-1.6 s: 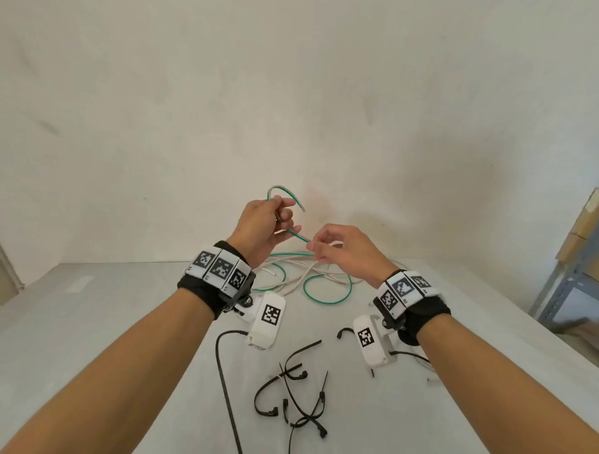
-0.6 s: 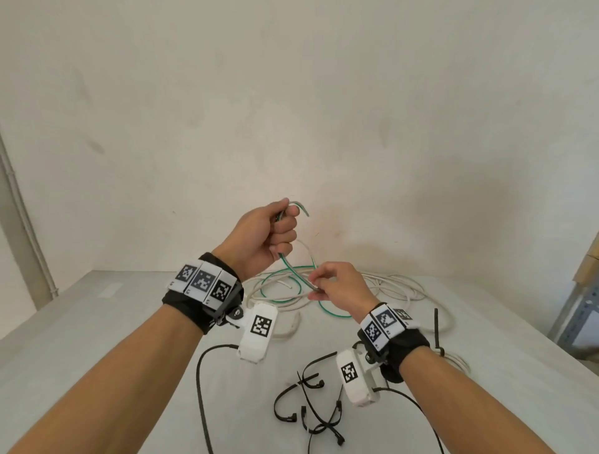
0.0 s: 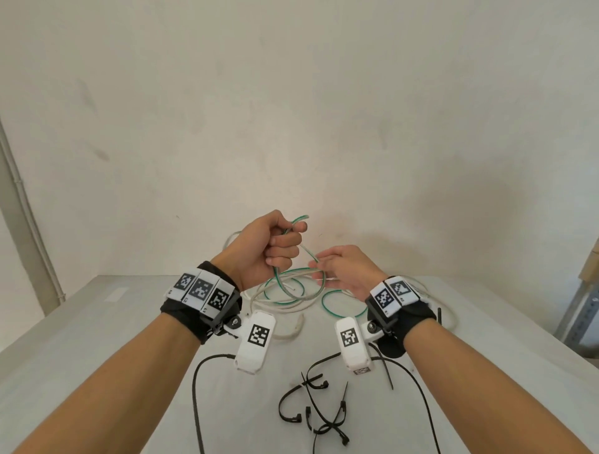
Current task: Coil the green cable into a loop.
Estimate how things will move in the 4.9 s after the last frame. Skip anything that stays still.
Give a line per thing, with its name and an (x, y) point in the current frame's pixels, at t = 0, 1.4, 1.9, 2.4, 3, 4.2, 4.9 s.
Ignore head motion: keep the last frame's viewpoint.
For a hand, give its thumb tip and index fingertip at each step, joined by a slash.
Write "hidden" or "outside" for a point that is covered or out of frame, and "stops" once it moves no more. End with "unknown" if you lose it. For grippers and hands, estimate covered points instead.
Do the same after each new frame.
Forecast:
green cable: (298, 281) (302, 282) (296, 284) (279, 269) (282, 265) (285, 249) (278, 248)
left hand: (293, 229)/(296, 229) (278, 262)/(295, 268) (299, 263)/(311, 267) (271, 243)/(278, 233) (236, 223)/(244, 216) (272, 216)/(274, 214) (272, 215)/(271, 220)
right hand: (317, 265)/(317, 258) (339, 245)/(339, 240) (301, 247)/(303, 237) (288, 259)/(294, 284) (312, 291)/(339, 324) (290, 254)/(305, 274) (286, 254)/(295, 278)

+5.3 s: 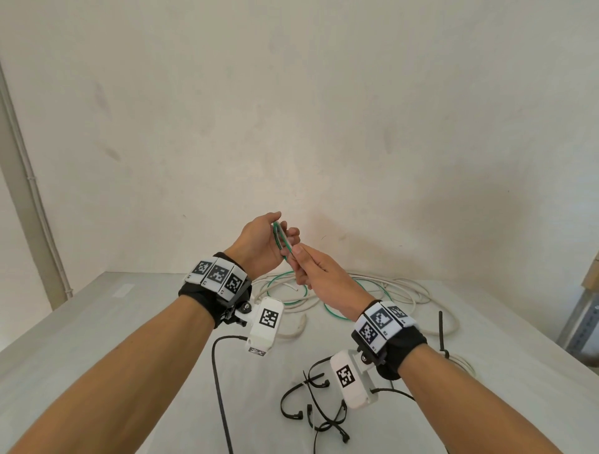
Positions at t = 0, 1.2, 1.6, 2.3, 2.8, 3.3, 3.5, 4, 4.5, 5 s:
green cable: (284, 243) (293, 260) (312, 270) (306, 261) (301, 250) (283, 239) (284, 236) (295, 224) (315, 245) (323, 254)
left hand: (280, 219)/(282, 227) (289, 221)/(282, 227) (303, 256)/(297, 259) (308, 244)/(314, 270) (276, 239)/(279, 241) (263, 201)/(271, 208) (265, 197)/(272, 204) (279, 181)/(281, 186) (311, 213)/(307, 221) (304, 277)/(304, 276)
right hand: (297, 245)/(297, 271) (321, 255)/(322, 266) (323, 248)/(327, 239) (307, 232)/(312, 230) (310, 244)/(312, 243) (299, 254)/(298, 266) (299, 252)/(302, 262) (303, 240)/(305, 241) (317, 244)/(323, 231) (346, 228)/(335, 234)

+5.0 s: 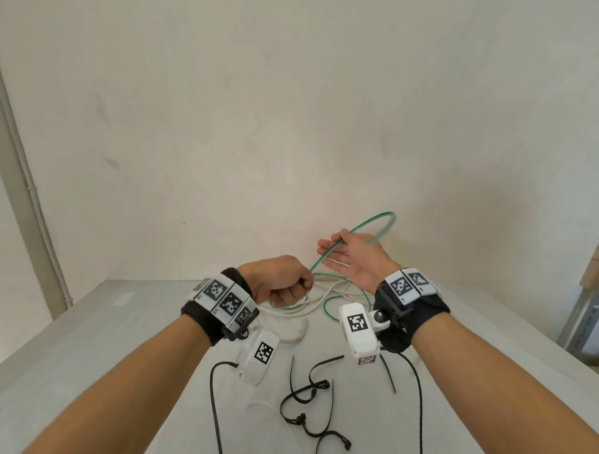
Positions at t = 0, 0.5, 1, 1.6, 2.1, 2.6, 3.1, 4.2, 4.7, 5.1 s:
green cable: (323, 258) (303, 247) (294, 253) (295, 253) (291, 244) (303, 254) (301, 264) (299, 262) (304, 275) (305, 287)
left hand: (304, 281)/(305, 281) (287, 232)/(284, 253) (281, 232)/(284, 229) (290, 212)/(284, 221) (279, 211)/(278, 218) (294, 222)/(300, 233) (302, 234)/(298, 244) (296, 236)/(294, 239) (302, 249)/(295, 255) (310, 262)/(304, 269)
right hand: (345, 232)/(334, 239) (337, 224)/(320, 240) (317, 259)/(301, 256) (299, 246)/(287, 268) (291, 267)/(288, 276) (317, 268)/(309, 273) (309, 251)/(297, 250) (305, 245)/(300, 246) (315, 254)/(298, 259) (327, 245)/(320, 255)

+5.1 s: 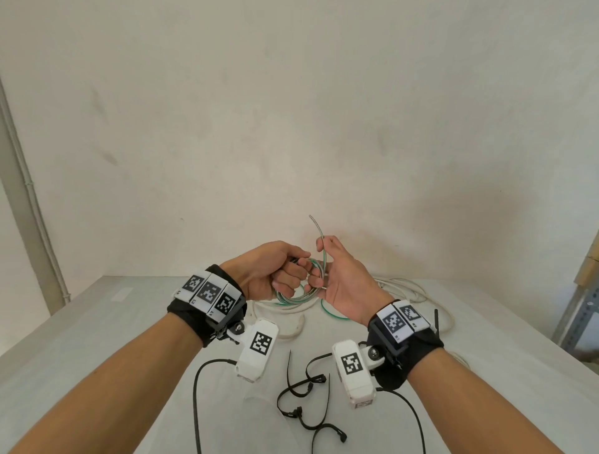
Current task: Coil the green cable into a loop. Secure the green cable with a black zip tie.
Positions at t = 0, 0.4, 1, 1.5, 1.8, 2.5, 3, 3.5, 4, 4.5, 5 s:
green cable: (302, 283) (302, 283) (306, 275) (290, 269) (285, 268) (287, 286) (298, 273) (315, 289) (324, 297) (323, 306) (332, 320)
left hand: (307, 257)/(300, 264) (295, 236)/(308, 271) (304, 254)/(312, 259) (290, 251)/(291, 252) (287, 250)/(283, 250) (294, 259)/(285, 264) (289, 245)/(288, 259) (311, 268)/(307, 282) (313, 280)/(316, 288) (323, 278)/(326, 296) (277, 363)/(295, 368)
right hand: (324, 241)/(317, 251) (312, 245)/(302, 249) (313, 241)/(329, 252) (293, 261)/(296, 277) (290, 270)/(291, 277) (298, 268)/(293, 278) (302, 244)/(307, 260) (317, 258)/(323, 274) (320, 265)/(324, 281) (323, 272)/(327, 293) (330, 290)/(337, 306)

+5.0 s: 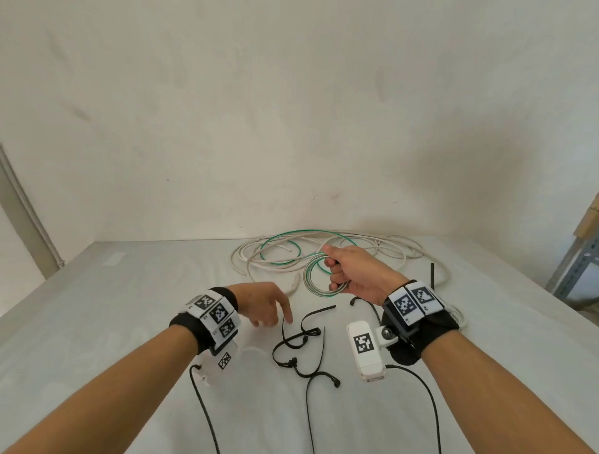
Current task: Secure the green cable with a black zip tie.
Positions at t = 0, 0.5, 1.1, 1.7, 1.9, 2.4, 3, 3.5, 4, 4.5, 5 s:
green cable: (326, 275) (332, 271) (313, 279) (306, 271) (304, 267) (308, 254) (310, 251) (310, 251) (310, 251) (306, 252) (303, 256)
black zip tie: (286, 342) (292, 293) (294, 268) (292, 252) (286, 237) (291, 235) (293, 243) stops
left hand: (272, 319)/(290, 323) (277, 294)/(278, 292) (275, 258)/(279, 260) (280, 236)/(288, 239) (297, 239)/(292, 241) (289, 216)/(289, 208) (291, 230)/(298, 226) (291, 229)/(295, 227) (293, 234)/(303, 228) (293, 226)/(297, 226) (294, 231)/(288, 234)
right hand: (323, 245)/(330, 261) (332, 243)/(339, 261) (305, 251)/(313, 273) (304, 244)/(300, 265) (303, 241)/(300, 259) (305, 230)/(302, 247) (309, 226)/(308, 242) (306, 231)/(307, 243) (303, 237)/(303, 245) (302, 235)/(300, 246) (300, 238)/(297, 248)

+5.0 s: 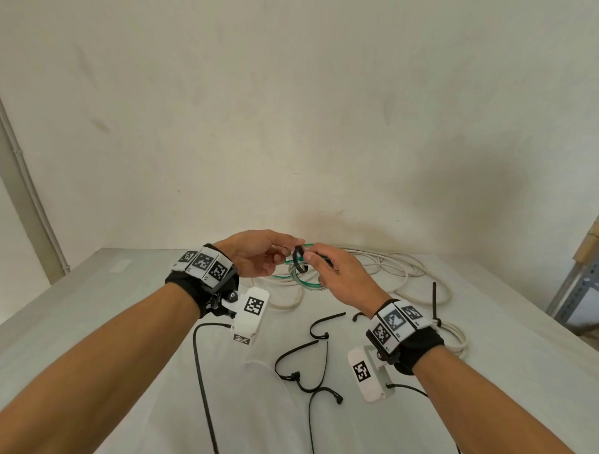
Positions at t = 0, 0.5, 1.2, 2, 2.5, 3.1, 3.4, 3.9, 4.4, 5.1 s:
green cable: (310, 271) (306, 279) (309, 268) (314, 264) (313, 265) (315, 265) (313, 274) (309, 279) (307, 276) (320, 283)
black zip tie: (299, 260) (295, 250) (303, 248) (312, 222) (313, 224) (315, 225) (316, 230) (315, 228) (314, 225) (327, 235)
left hand: (301, 245)/(296, 248) (295, 225)/(295, 224) (306, 232)/(312, 246) (315, 238)/(318, 237) (313, 243)/(315, 241) (315, 238)/(319, 241) (313, 250)/(317, 251) (312, 256)/(315, 258) (311, 253)/(314, 251) (322, 265)/(330, 261)
right hand: (307, 253)/(304, 263) (300, 252)/(308, 276) (309, 244)/(309, 262) (323, 230)/(322, 250) (322, 226)/(318, 238) (322, 231)/(314, 238) (313, 234)/(310, 240) (318, 229)/(318, 235) (315, 226)/(314, 231) (324, 243)/(324, 237)

